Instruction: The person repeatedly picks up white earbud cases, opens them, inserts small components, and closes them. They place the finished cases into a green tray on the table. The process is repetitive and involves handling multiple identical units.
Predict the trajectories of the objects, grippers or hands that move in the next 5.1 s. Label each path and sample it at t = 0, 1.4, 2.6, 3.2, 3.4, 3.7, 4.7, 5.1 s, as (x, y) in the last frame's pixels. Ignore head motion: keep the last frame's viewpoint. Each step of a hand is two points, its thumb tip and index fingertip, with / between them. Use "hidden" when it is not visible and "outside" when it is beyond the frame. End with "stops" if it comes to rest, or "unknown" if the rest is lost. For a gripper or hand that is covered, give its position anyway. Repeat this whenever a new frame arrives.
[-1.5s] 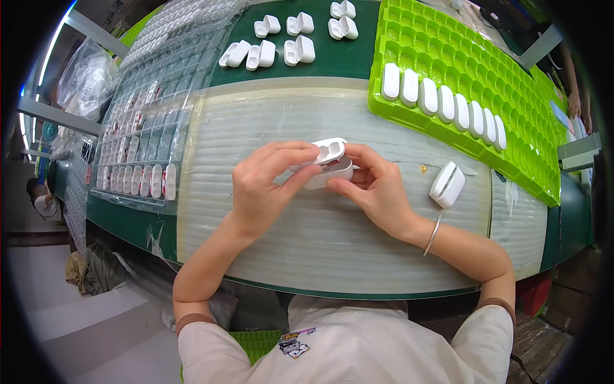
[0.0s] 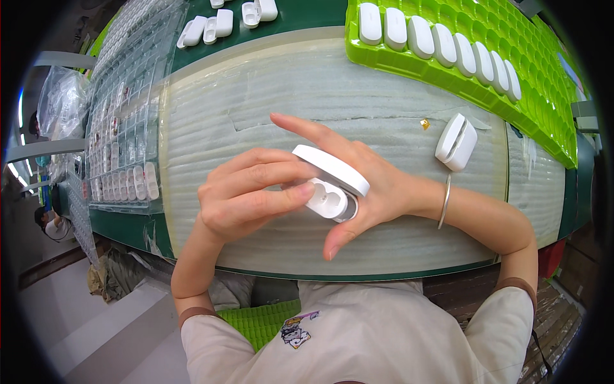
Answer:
white earbud case: (334, 184) (331, 185) (340, 167) (338, 164) (315, 138) (329, 161) (325, 170) (309, 123)
white earbud case insert: (324, 199) (330, 203) (338, 180) (339, 177) (317, 132) (314, 148) (313, 132) (312, 125)
left hand: (301, 200)/(308, 184) (299, 201)/(303, 191) (313, 190)/(312, 157) (310, 172)/(316, 155) (297, 166)/(291, 136) (341, 179)/(308, 159) (344, 187)/(312, 180) (302, 147)/(273, 145)
right hand: (321, 258)/(283, 111) (327, 267)/(277, 126) (346, 259)/(288, 109) (349, 250)/(285, 110) (336, 118)/(315, 66) (318, 111)/(338, 133) (306, 112)/(321, 158) (312, 152)/(315, 60)

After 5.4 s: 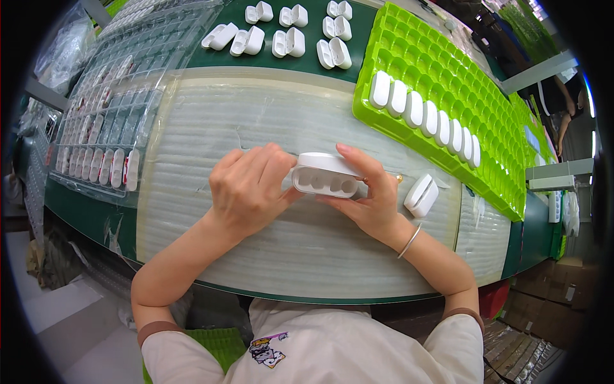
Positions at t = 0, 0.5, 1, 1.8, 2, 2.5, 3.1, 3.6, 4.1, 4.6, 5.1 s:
white earbud case: (327, 175) (325, 186) (318, 187) (318, 184) (314, 185) (326, 177) (328, 189) (444, 126) (492, 147) (484, 160) (484, 160)
white earbud case insert: (325, 181) (324, 195) (321, 199) (323, 198) (318, 195) (322, 187) hidden hidden hidden hidden hidden
left hand: (304, 178)/(288, 167) (305, 197)/(295, 158) (310, 221)/(318, 232) (318, 235)/(321, 221) (309, 235)/(306, 216) (302, 236)/(304, 229) (311, 231)/(303, 186) (99, 111)/(93, 110) (94, 127)/(91, 127) (94, 133)/(88, 130) (88, 96)/(91, 94)
right hand: (317, 200)/(336, 147) (319, 205)/(336, 162) (314, 204)/(324, 165) (311, 208)/(329, 150) (309, 210)/(327, 149) (315, 202)/(347, 143) (319, 204)/(341, 150) (432, 144)/(442, 114) (494, 147)/(489, 137) (432, 84)/(421, 68) (357, 46)/(353, 35)

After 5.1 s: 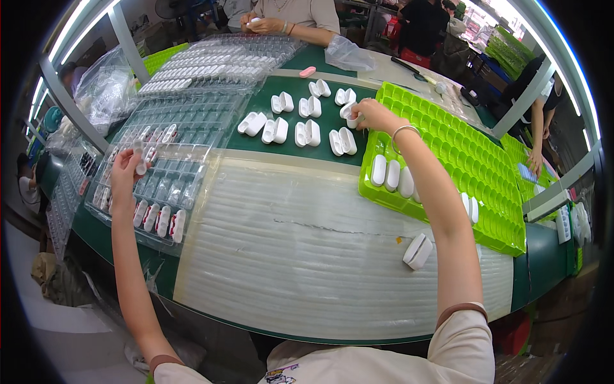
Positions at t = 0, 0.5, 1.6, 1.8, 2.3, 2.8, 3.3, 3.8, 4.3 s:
white earbud case: (350, 114) (336, 226) (339, 247) (345, 266) (339, 270) (341, 273) (354, 263) stops
white earbud case insert: (139, 158) (309, 193) (336, 259) (338, 281) (331, 280) (339, 282) (350, 272) (354, 270) (353, 266)
left hand: (135, 152)/(136, 150) (297, 177)/(321, 184) (318, 263)/(327, 256) (321, 279)/(333, 273) (318, 280)/(330, 272) (318, 280)/(334, 272) (331, 274)/(345, 255) (329, 264)/(342, 253) (334, 271)/(341, 247)
right hand: (359, 129)/(356, 119) (336, 251)/(335, 239) (327, 276)/(334, 216) (335, 307)/(328, 220) (329, 307)/(325, 221) (329, 311)/(326, 224) (353, 322)/(329, 222) (352, 314)/(334, 213) (366, 311)/(327, 218)

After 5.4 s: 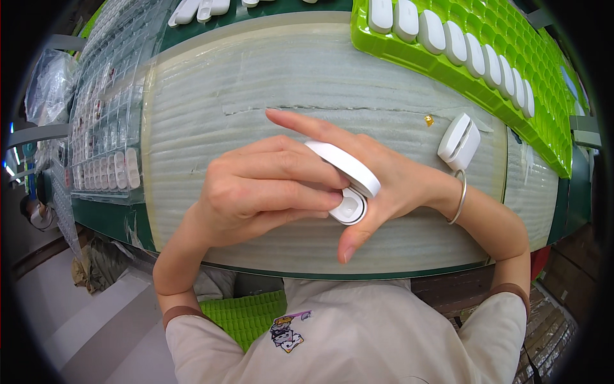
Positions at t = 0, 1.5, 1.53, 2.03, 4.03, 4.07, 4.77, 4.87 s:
white earbud case: (347, 179) (357, 182) (357, 183) (348, 184) (357, 161) (356, 159) (302, 219) (303, 199)
white earbud case insert: (346, 204) (344, 211) (343, 215) (332, 204) (356, 171) (355, 169) (300, 247) (301, 227)
left hand: (319, 218)/(331, 201) (317, 211)/(322, 198) (318, 213)/(322, 199) (316, 205)/(324, 192) (311, 168)/(321, 145) (309, 166)/(319, 143) (259, 249)/(236, 269) (263, 226)/(238, 255)
right hand: (335, 261)/(277, 111) (357, 282)/(282, 129) (358, 281)/(283, 127) (342, 267)/(285, 110) (386, 256)/(302, 85) (385, 251)/(302, 81) (356, 247)/(371, 232) (356, 235)/(372, 200)

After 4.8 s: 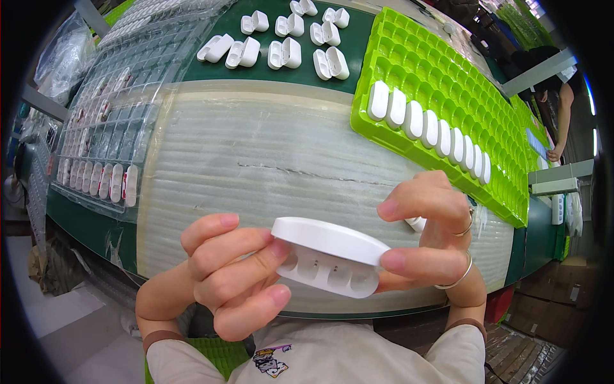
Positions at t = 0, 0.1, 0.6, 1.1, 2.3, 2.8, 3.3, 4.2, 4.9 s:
white earbud case: (329, 253) (330, 241) (330, 213) (310, 211) (327, 198) (327, 208) (310, 196) (315, 191) (323, 189)
white earbud case insert: (326, 272) (327, 259) (328, 205) hidden (326, 207) (328, 218) (309, 205) (312, 199) (319, 197)
left hand: (290, 275)/(278, 287) (290, 259)/(279, 277) (308, 226)/(286, 211) (319, 224)/(287, 219) (302, 197)/(292, 180) (317, 237)/(292, 202) (338, 250)/(342, 249) (336, 278)/(354, 281) (312, 278)/(310, 245)
right hand: (354, 276)/(379, 256) (356, 267)/(380, 240) (349, 235)/(350, 194) (323, 155)/(321, 182) (322, 219)/(341, 176) (325, 227)/(341, 182) (321, 216)/(318, 185) (323, 208)/(320, 181) (323, 203)/(333, 171)

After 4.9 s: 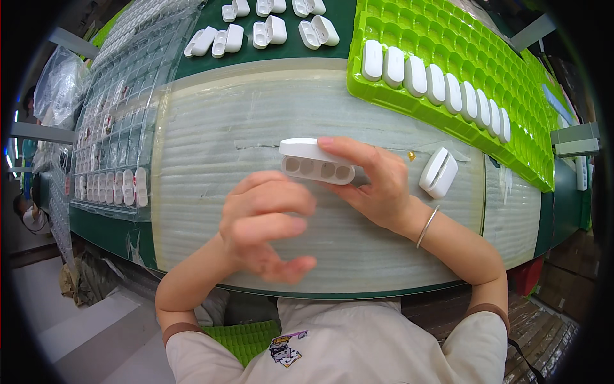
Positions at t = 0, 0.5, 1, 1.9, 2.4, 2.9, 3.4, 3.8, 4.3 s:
white earbud case: (317, 160) (328, 140) (323, 155) (519, 130) (514, 132) stops
white earbud case insert: (318, 170) (326, 151) hidden hidden hidden hidden hidden hidden hidden
white earbud case: (269, 32) (269, 32) (269, 32) (269, 32) (269, 32) (269, 32) (267, 62) (309, 169) (320, 164)
white earbud case insert: hidden hidden hidden hidden hidden hidden (125, 90) (298, 133) (310, 171)
left hand: (312, 258)/(302, 223) (335, 263)/(361, 258) (315, 193)/(297, 127) (263, 144)/(253, 102) (105, 118)/(103, 117) (118, 121)/(105, 123) (126, 88)/(129, 88) (289, 152)/(293, 131) (290, 182)/(298, 168)
right hand: (325, 177)/(324, 140) (324, 171)/(341, 108) (327, 174)/(331, 104) (518, 126)/(514, 122) (512, 108)/(504, 93) (303, 29)/(286, 23) (283, 85)/(287, 69) (311, 185)/(319, 170) (313, 194)/(316, 145)

